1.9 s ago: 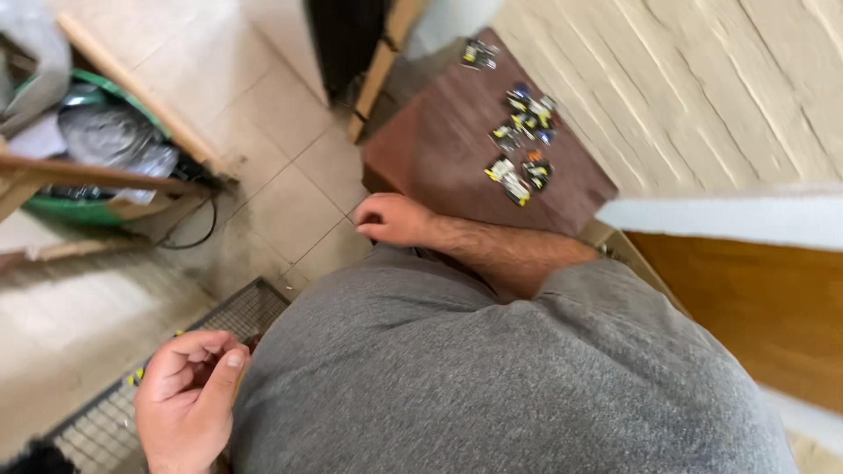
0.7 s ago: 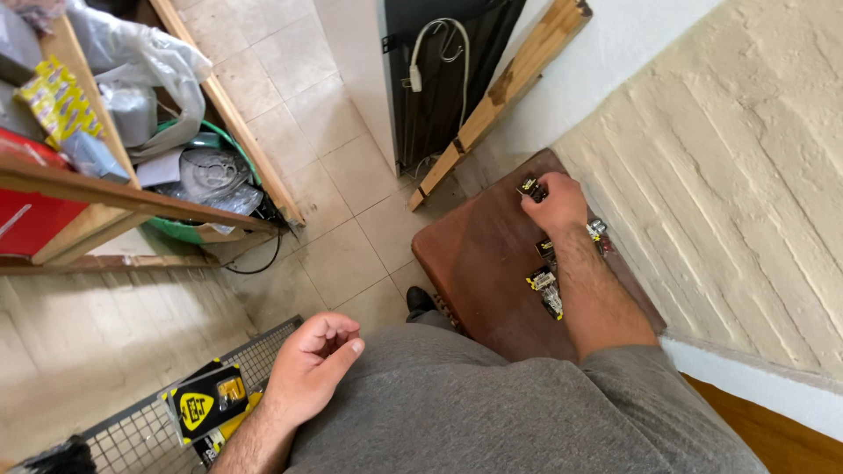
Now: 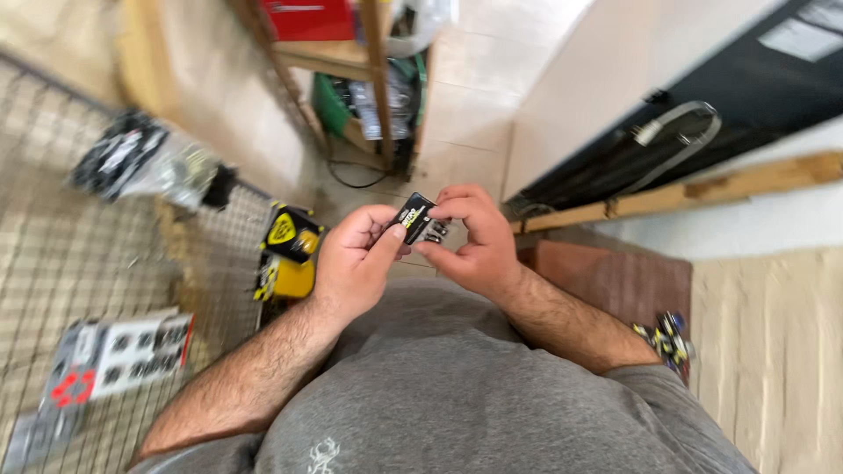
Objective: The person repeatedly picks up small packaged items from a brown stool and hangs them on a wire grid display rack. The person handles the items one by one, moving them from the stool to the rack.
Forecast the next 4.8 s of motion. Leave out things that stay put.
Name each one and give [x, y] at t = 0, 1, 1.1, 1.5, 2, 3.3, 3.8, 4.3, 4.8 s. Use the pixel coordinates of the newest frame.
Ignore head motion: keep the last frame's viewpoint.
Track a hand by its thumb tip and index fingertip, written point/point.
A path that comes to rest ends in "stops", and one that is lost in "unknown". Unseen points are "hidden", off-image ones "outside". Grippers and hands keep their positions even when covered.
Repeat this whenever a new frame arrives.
black card packet with dark metal parts: [420, 220] [79, 273] outside outside outside hidden hidden hidden hidden
left hand: [400, 228]/[407, 220] [88, 304]/[65, 294] outside outside outside [504, 302]/[513, 296] [497, 341]/[505, 336] [528, 358]/[535, 353] [529, 360]/[535, 353]
right hand: [417, 244]/[433, 212] [123, 268]/[94, 250] outside outside outside [548, 377]/[549, 370] [534, 452]/[538, 446] [625, 408]/[629, 397] [627, 348]/[644, 349]

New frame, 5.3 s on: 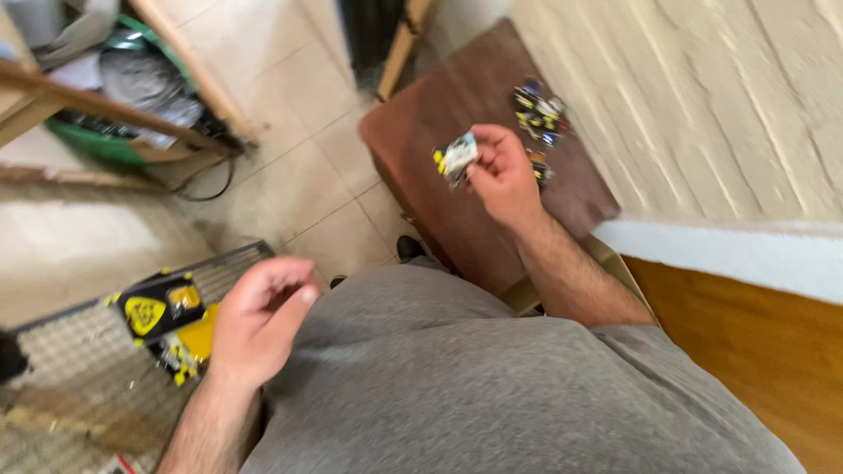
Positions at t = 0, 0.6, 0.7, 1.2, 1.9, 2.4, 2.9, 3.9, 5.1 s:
barcode packet with dark metal parts: [456, 158] [133, 384] [101, 425] outside outside outside outside stops
black card packet with orange bulbs: hidden hidden hidden hidden hidden hidden hidden [525, 174] [287, 295]
left hand: [312, 290]/[309, 265] [91, 404]/[96, 395] [64, 443]/[67, 434] outside outside outside outside [336, 278]/[334, 265] [224, 377]/[196, 346]
right hand: [471, 171]/[476, 131] [166, 378]/[141, 363] [133, 418]/[93, 409] outside outside outside [139, 380]/[131, 372] [525, 198]/[535, 161] [273, 318]/[264, 291]

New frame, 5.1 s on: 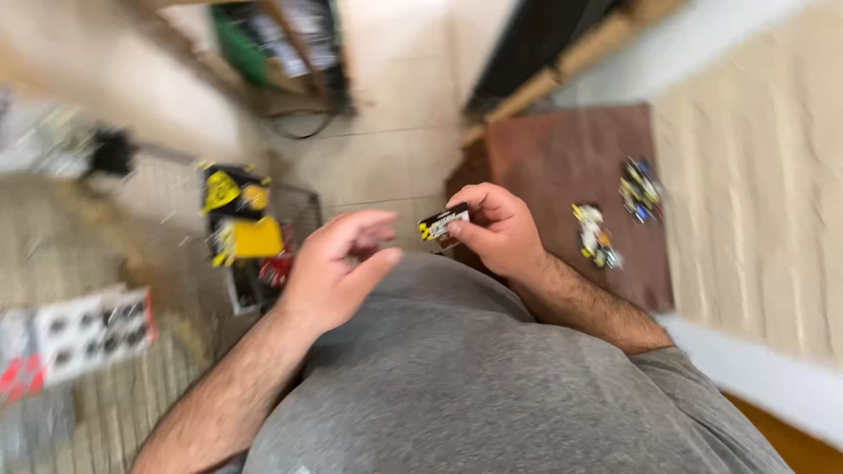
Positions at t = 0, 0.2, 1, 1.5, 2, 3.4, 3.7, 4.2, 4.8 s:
black card packet with orange bulbs: [445, 224] [332, 260] [189, 351] [218, 321] [144, 363] outside outside outside outside
left hand: [399, 252]/[391, 217] [309, 258]/[312, 249] outside outside outside outside outside outside outside
right hand: [443, 232]/[448, 207] [337, 264]/[329, 233] [197, 346]/[193, 340] [225, 318]/[220, 310] [152, 356]/[142, 357] outside outside outside outside

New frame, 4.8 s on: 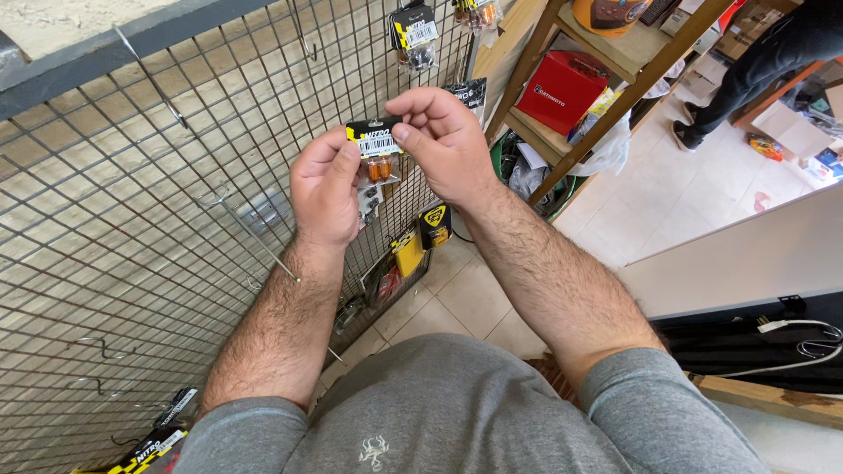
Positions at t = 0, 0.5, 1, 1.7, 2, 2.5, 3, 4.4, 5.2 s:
black card packet with orange bulbs: [377, 147] [383, 148] [377, 161] [365, 134] [354, 118] [333, 55] [336, 53] [330, 57] [319, 71]
left hand: [352, 145]/[362, 135] [356, 143]/[364, 143] [365, 141]/[380, 138] [334, 99]/[305, 41] [334, 103]/[322, 50] [326, 103]/[318, 52] [321, 100]/[317, 55] [305, 67]/[309, 72] [334, 146]/[304, 124]
right hand: [393, 128]/[391, 106] [404, 132]/[393, 107] [383, 158]/[381, 146] [369, 93]/[356, 93] [353, 128]/[346, 99] [337, 41]/[342, 53] [333, 38]/[310, 18] [324, 65]/[313, 34] [388, 138]/[388, 109]

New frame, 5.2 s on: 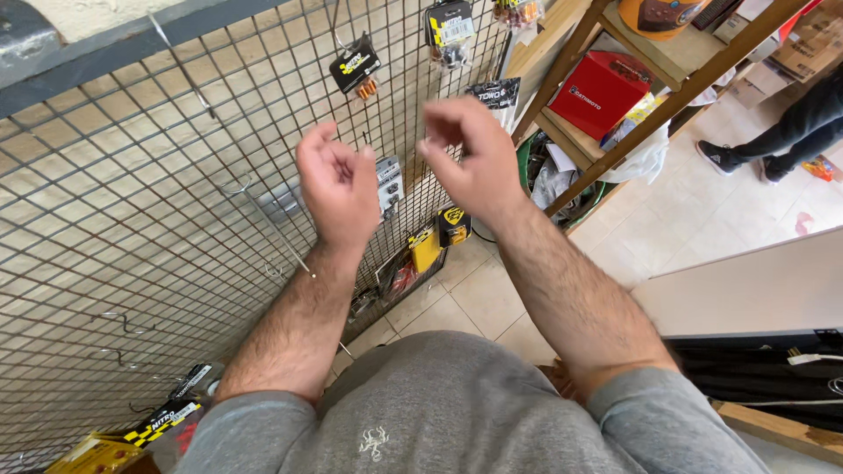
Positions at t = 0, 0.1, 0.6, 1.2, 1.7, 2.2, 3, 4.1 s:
black card packet with clear bulbs: hidden hidden outside outside outside [673, 335] [378, 32] [368, 30]
left hand: [364, 145]/[335, 121] [424, 206]/[404, 185] [608, 393]/[626, 391] outside [685, 447]/[699, 443] [648, 329]/[651, 330] [415, 212]/[433, 213] [483, 217]/[484, 203]
right hand: [420, 141]/[423, 112] [452, 220]/[452, 199] [623, 470]/[628, 467] outside outside [645, 346]/[649, 349] [396, 36]/[389, 8] [486, 196]/[487, 180]

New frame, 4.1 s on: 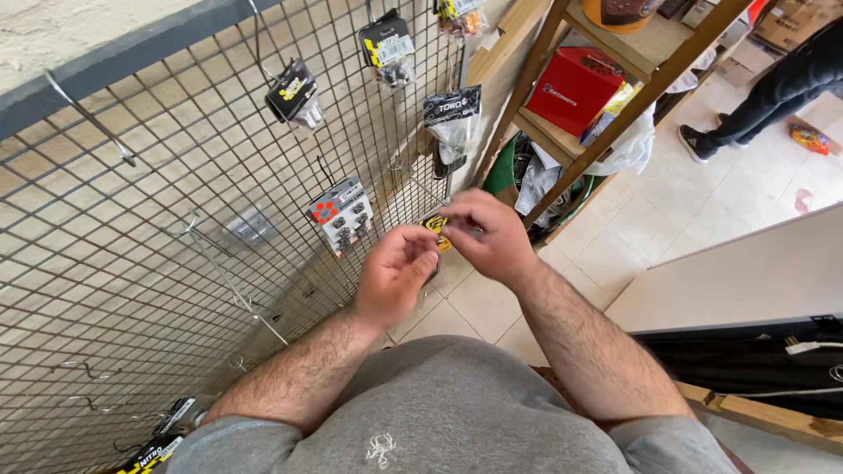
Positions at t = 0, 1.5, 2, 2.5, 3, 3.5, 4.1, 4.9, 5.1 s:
barcode packet with orange bulbs: hidden outside [653, 399] [527, 309] [353, 81] [313, 67] [308, 75] hidden hidden
left hand: [435, 253]/[437, 237] [645, 435]/[654, 436] [675, 394]/[684, 385] [524, 291]/[522, 294] [343, 235]/[364, 225] [344, 234]/[362, 229] [465, 271]/[473, 266] [654, 424]/[663, 425] [668, 440]/[674, 440]
right hand: [442, 228]/[440, 212] outside [643, 412]/[656, 398] [520, 324]/[533, 294] [361, 101]/[354, 55] [318, 81]/[307, 34] [491, 277]/[492, 263] outside outside

